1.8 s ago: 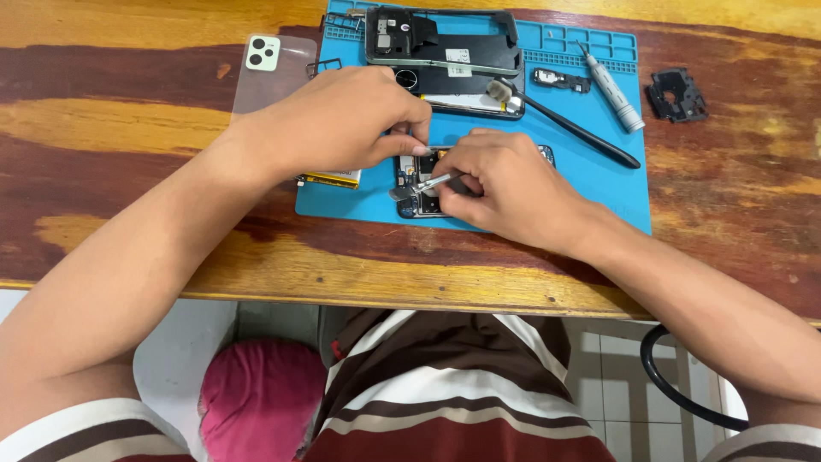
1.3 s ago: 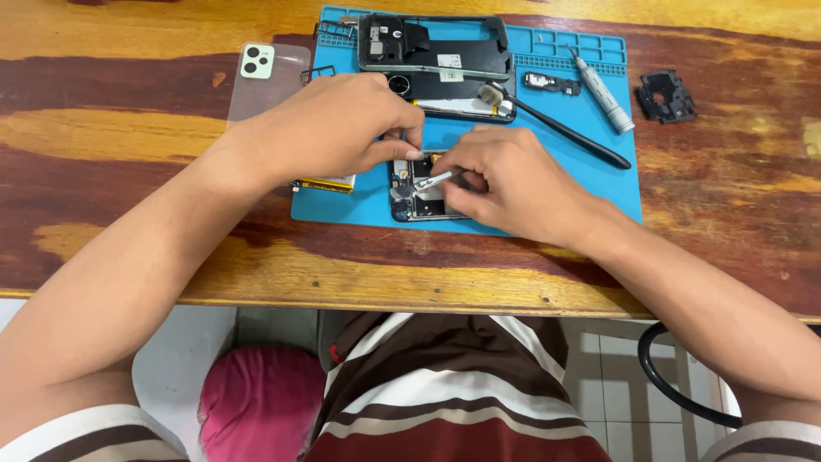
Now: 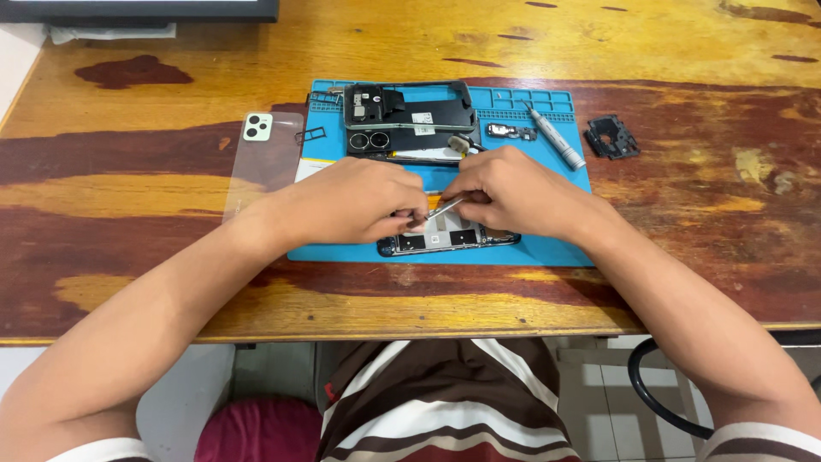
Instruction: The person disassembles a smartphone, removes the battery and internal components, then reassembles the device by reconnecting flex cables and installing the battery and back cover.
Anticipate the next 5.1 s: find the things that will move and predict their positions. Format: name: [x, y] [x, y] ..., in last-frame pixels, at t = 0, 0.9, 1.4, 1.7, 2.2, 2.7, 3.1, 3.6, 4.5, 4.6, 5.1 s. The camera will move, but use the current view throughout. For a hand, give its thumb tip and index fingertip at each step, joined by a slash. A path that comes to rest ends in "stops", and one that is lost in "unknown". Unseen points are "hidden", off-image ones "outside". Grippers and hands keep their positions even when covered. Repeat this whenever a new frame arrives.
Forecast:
metal pry tool: [445, 208] [434, 227] [429, 248] [432, 248] [435, 244] [437, 243] [436, 244] [437, 244] [466, 212] [478, 216] [477, 220]
orange flex cable: [432, 200] [424, 201] [410, 228] [410, 225] [410, 225] [412, 224] [413, 222] [413, 223] [437, 219] [434, 223] [431, 224]
left hand: [414, 226]/[413, 222] [321, 134]/[296, 124] [382, 235]/[397, 223] [370, 232]/[386, 223] [361, 234]/[388, 222] [360, 228]/[388, 223] [363, 231]/[381, 223] [378, 228]/[358, 228] [375, 222]/[366, 227] [378, 223]/[383, 226] [379, 228]/[396, 226]
right hand: [463, 212]/[447, 198] [436, 219]/[447, 205] [433, 249]/[413, 225] [441, 252]/[412, 225] [443, 246]/[414, 227] [445, 242]/[416, 225] [451, 243]/[422, 226] [451, 245]/[422, 227] [488, 209]/[460, 205] [499, 214]/[468, 212] [493, 226]/[458, 224]

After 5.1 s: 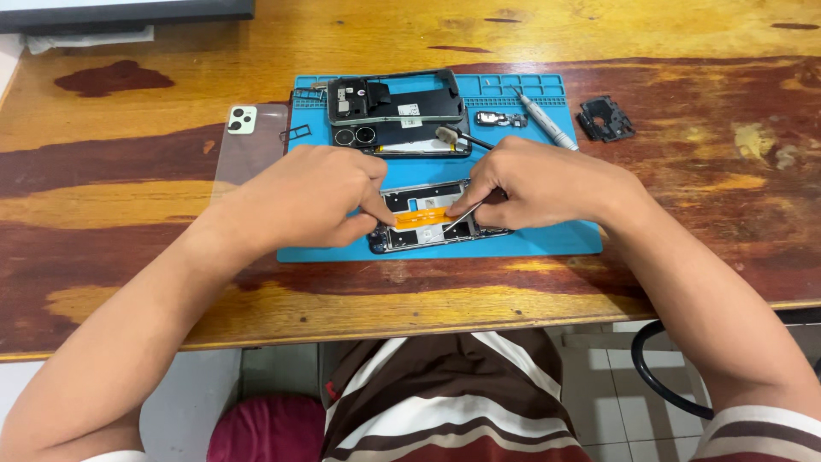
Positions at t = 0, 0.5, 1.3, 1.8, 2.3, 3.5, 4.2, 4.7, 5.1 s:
metal pry tool: [470, 210] [478, 209] [504, 176] [510, 177] [511, 175] [504, 177] [511, 158] [510, 140] [532, 103]
white battery with yellow edges: hidden hidden [313, 189] [313, 189] [313, 189] [313, 189] [319, 191] [323, 183] [400, 164]
left hand: [368, 224]/[386, 221] [385, 218]/[392, 222] [448, 242]/[478, 205] [451, 248]/[472, 209] [447, 247]/[469, 208] [447, 244]/[472, 203] [319, 231]/[319, 148] [336, 183]/[326, 163] [393, 152]/[410, 115]
right hand: [486, 215]/[450, 215] [490, 213]/[461, 214] [522, 179]/[504, 172] [518, 182]/[499, 172] [524, 180]/[505, 173] [522, 179]/[505, 172] [520, 170]/[498, 148] [516, 152]/[506, 139] [536, 113]/[531, 96]

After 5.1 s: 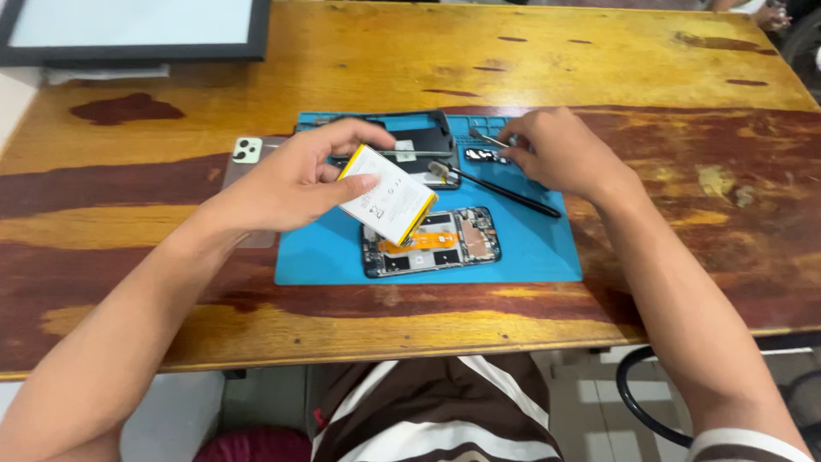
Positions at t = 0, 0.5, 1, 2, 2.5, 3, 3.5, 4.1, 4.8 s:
metal pry tool: [503, 144] [475, 142] [478, 145] [484, 155] stops
white battery with yellow edges: [386, 194] [410, 204] [430, 169] [414, 236] stops
left hand: [379, 183]/[395, 151] [390, 191]/[403, 177] [355, 131]/[369, 112] [386, 276]/[396, 215] [383, 278]/[397, 211] [395, 271]/[413, 217] [394, 267]/[412, 221] [392, 269]/[419, 226] [379, 277]/[413, 231]
right hand: [506, 152]/[502, 138] [462, 154]/[473, 128] [453, 213]/[443, 136] [443, 279]/[418, 210] [442, 281]/[414, 210] [464, 268]/[433, 212] [456, 262]/[428, 215] [454, 262]/[423, 215] [461, 272]/[422, 211]

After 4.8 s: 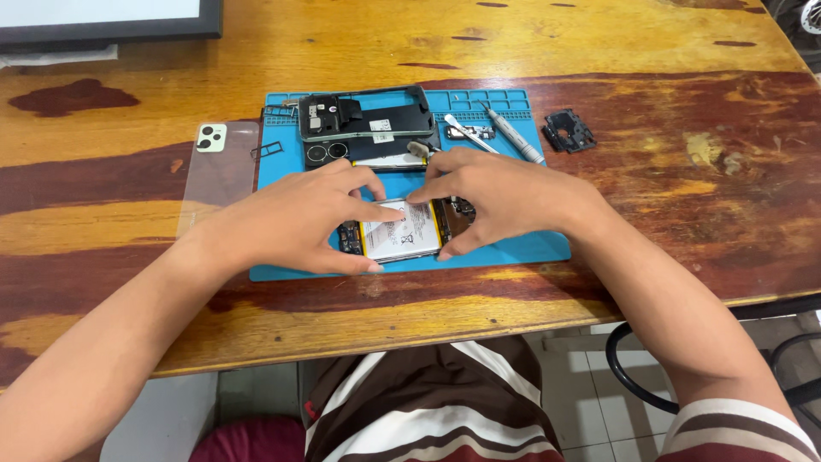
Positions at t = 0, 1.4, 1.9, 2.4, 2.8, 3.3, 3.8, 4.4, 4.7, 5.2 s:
black-handled brush: [430, 150] [430, 150] [430, 150] [430, 150] [430, 150] [430, 150] [430, 150] [480, 170] [486, 168] [488, 162]
left hand: [367, 271]/[401, 221] [403, 249]/[428, 227] [398, 259]/[431, 246] [406, 261]/[445, 244] [409, 263]/[448, 241] [414, 272]/[443, 239] [411, 257]/[440, 235] [404, 256]/[407, 229] [344, 153]/[339, 128] [319, 139]/[314, 111]
right hand: [452, 262]/[410, 199] [426, 225]/[428, 204] [426, 210]/[423, 207] [428, 209]/[423, 206] [425, 207]/[427, 198] [429, 205]/[433, 198] [426, 198]/[431, 186] [441, 161]/[447, 154] [453, 148]/[459, 141] [475, 164]/[471, 151]

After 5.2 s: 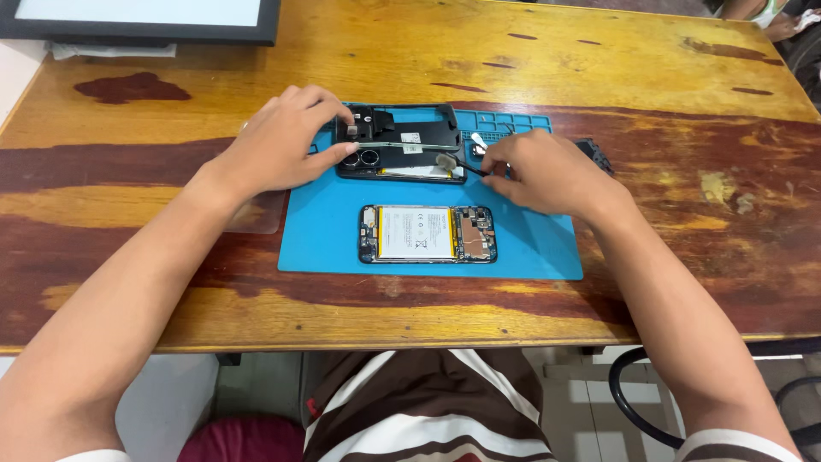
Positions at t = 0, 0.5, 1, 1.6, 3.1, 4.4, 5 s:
black-handled brush: [505, 184] [523, 166] [515, 180] [514, 190] [544, 197] stops
black and green phone midframe: [396, 127] [400, 128] [397, 127] [403, 127] [409, 145] [416, 144] [416, 144]
small black and silver speaker module: [481, 151] [481, 151] [481, 151] [481, 151] [509, 129] [412, 179] [409, 179]
left hand: [350, 150]/[347, 123] [352, 145]/[345, 92] [351, 134]/[335, 67] [347, 122]/[341, 73] [365, 165]/[369, 115] [409, 212]/[406, 175] [398, 200]/[398, 179]
right hand: [493, 185]/[489, 172] [513, 165]/[509, 155] [507, 179]/[505, 166] [510, 187]/[500, 178] [529, 142]/[532, 131] [435, 174]/[440, 172] [427, 179]/[419, 167]

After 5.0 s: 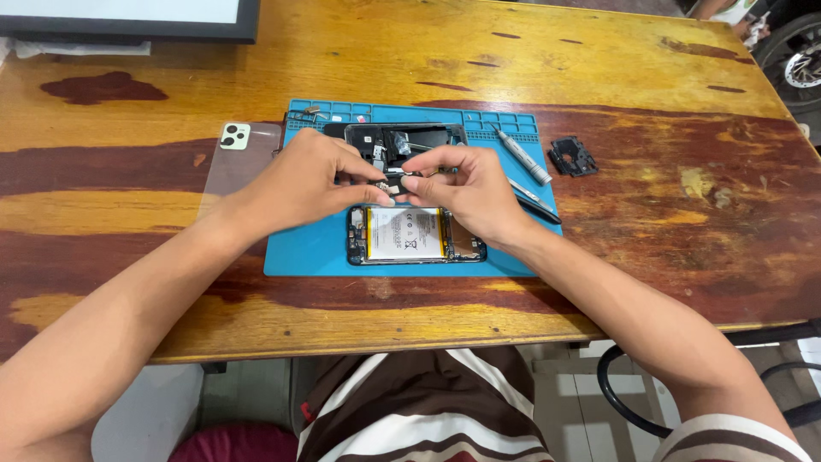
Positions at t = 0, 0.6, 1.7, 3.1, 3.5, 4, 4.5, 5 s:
small black and silver speaker module: [395, 184] [389, 185] [415, 172] [400, 205] [404, 196] [404, 200] [391, 212] [375, 232]
left hand: [385, 204]/[384, 183] [384, 179]/[383, 181] [313, 193]/[313, 181] [351, 270]/[354, 206] [395, 203]/[387, 175] [396, 231]/[382, 228] [387, 224]/[374, 236] [366, 179]/[348, 182]
right hand: [413, 182]/[405, 170] [417, 179]/[407, 171] [436, 163]/[429, 155] [431, 213]/[406, 183] [423, 206]/[412, 200] [410, 195]/[402, 165] [397, 255]/[383, 177] [379, 271]/[372, 204]

